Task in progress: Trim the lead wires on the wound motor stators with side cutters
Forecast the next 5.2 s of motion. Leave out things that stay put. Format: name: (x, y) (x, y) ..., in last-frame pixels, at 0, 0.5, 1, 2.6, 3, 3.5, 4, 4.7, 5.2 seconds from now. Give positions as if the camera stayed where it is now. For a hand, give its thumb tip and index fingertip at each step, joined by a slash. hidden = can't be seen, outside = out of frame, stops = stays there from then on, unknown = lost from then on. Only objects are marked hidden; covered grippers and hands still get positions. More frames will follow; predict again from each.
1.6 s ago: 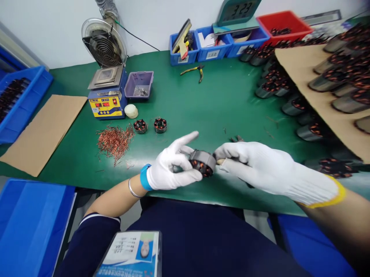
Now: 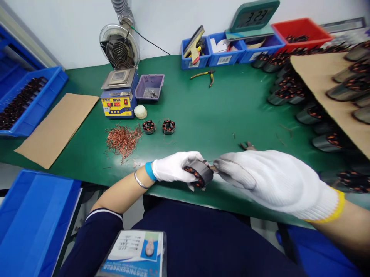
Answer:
copper-wound motor stator: (199, 173) (199, 160) (197, 160) (198, 167) (197, 167) (200, 166) (202, 155) (207, 167) (210, 169)
left hand: (204, 185)/(203, 168) (210, 175)/(198, 161) (198, 171)/(194, 164) (194, 175)/(196, 171) (196, 176)/(196, 171) (202, 180)/(199, 168) (209, 173)/(203, 148) (193, 144)/(193, 157) (213, 196)/(193, 181)
right hand: (230, 168)/(214, 168) (220, 171)/(211, 165) (236, 153)/(233, 151) (229, 158)/(229, 157) (209, 170)/(207, 164) (212, 165)/(209, 166) (221, 159)/(221, 163) (227, 164)/(222, 170) (215, 161)/(223, 169)

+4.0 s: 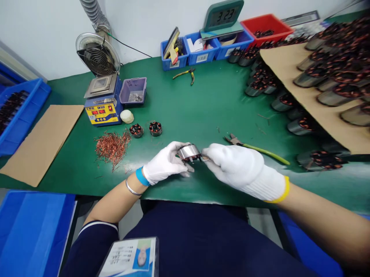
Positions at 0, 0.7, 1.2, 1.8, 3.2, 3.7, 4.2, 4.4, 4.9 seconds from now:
copper-wound motor stator: (188, 154) (193, 165) (195, 167) (194, 157) (185, 166) (184, 166) (184, 163) (186, 162) (190, 162)
left hand: (193, 171)/(189, 147) (177, 145)/(180, 156) (200, 194)/(181, 180) (197, 176)/(184, 166) (190, 176)/(182, 162) (190, 175)/(180, 163) (196, 174)/(181, 160) (189, 175)/(183, 154) (170, 161)/(172, 160)
right hand: (206, 156)/(207, 159) (209, 161)/(207, 166) (199, 159)/(208, 165) (199, 158)/(207, 162) (211, 158)/(215, 168) unknown

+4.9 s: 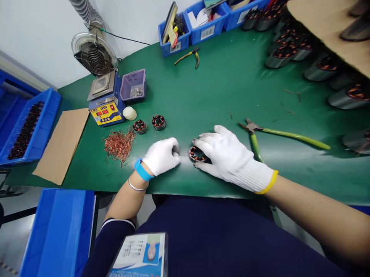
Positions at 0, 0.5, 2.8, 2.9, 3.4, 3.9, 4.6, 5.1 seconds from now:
copper-wound motor stator: (198, 155) (198, 155) hidden hidden hidden hidden (180, 153) (175, 156)
green-handled side cutters: (264, 133) (264, 133) hidden (234, 171) (224, 166) (224, 165) (227, 158) (232, 154)
left hand: (175, 155)/(177, 154) (181, 153)/(170, 161) (194, 147)/(188, 145) (194, 147)/(188, 145) (194, 148)/(188, 146) (194, 148)/(188, 146) (186, 163)/(188, 135) (168, 160)/(185, 147)

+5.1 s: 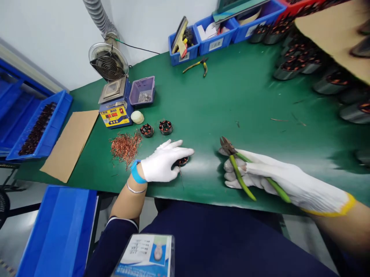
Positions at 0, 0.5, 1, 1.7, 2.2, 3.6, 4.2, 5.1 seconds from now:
copper-wound motor stator: (182, 161) (190, 159) hidden hidden (182, 162) hidden hidden hidden
green-handled side cutters: (241, 162) (237, 176) (232, 171) (232, 170) (222, 165) (252, 143) stops
copper-wound motor stator: (165, 127) (165, 127) (165, 127) (165, 127) (165, 127) (165, 130) (194, 153) (197, 159)
left hand: (175, 164)/(193, 152) (192, 157)/(189, 157) (194, 155)/(194, 157) (195, 154)/(194, 156) (170, 130)/(169, 131) (175, 134)/(165, 125) (206, 176)/(193, 136) (210, 169)/(181, 123)
right hand: (237, 166)/(224, 153) (236, 186)/(213, 167) (221, 180)/(207, 170) (219, 181)/(212, 172) (214, 170)/(209, 153) unknown

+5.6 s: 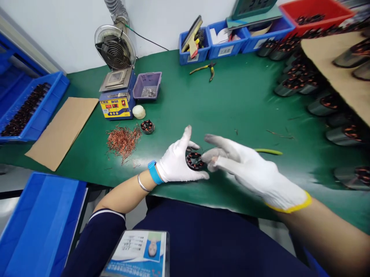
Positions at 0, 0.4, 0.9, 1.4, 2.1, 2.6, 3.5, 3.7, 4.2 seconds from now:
left hand: (208, 178)/(189, 124) (209, 179)/(190, 123) (198, 172)/(185, 125) (198, 179)/(185, 120) (194, 160)/(192, 128) (201, 163)/(192, 149) (195, 162)/(198, 157) stops
right hand: (210, 157)/(205, 138) (201, 159)/(196, 136) (220, 140)/(222, 128) (209, 174)/(211, 150) (196, 171)/(201, 169) (208, 159)/(214, 166) (205, 159)/(204, 158) (206, 158)/(205, 159) (210, 164)/(200, 162)

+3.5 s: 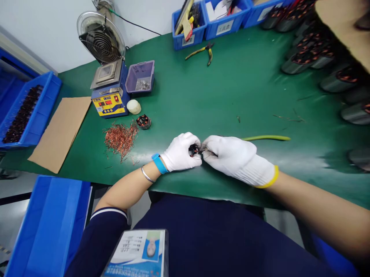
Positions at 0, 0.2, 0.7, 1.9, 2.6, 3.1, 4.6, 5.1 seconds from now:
copper-wound motor stator: (195, 149) (195, 149) (194, 151) (195, 153) (193, 152) (193, 153) (209, 161) (215, 151)
left hand: (195, 155)/(198, 150) (197, 154)/(198, 151) (197, 154)/(198, 150) (197, 157)/(198, 155) (199, 156)/(197, 155) (198, 156)/(194, 154) (194, 148)/(191, 151) (205, 170)/(197, 162)
right hand: (205, 151)/(205, 151) (207, 150)/(205, 151) (211, 157)/(201, 155) (207, 150)/(205, 154) (206, 168)/(208, 164) (191, 160)/(204, 164) (222, 170)/(230, 177) (222, 163)/(230, 172)

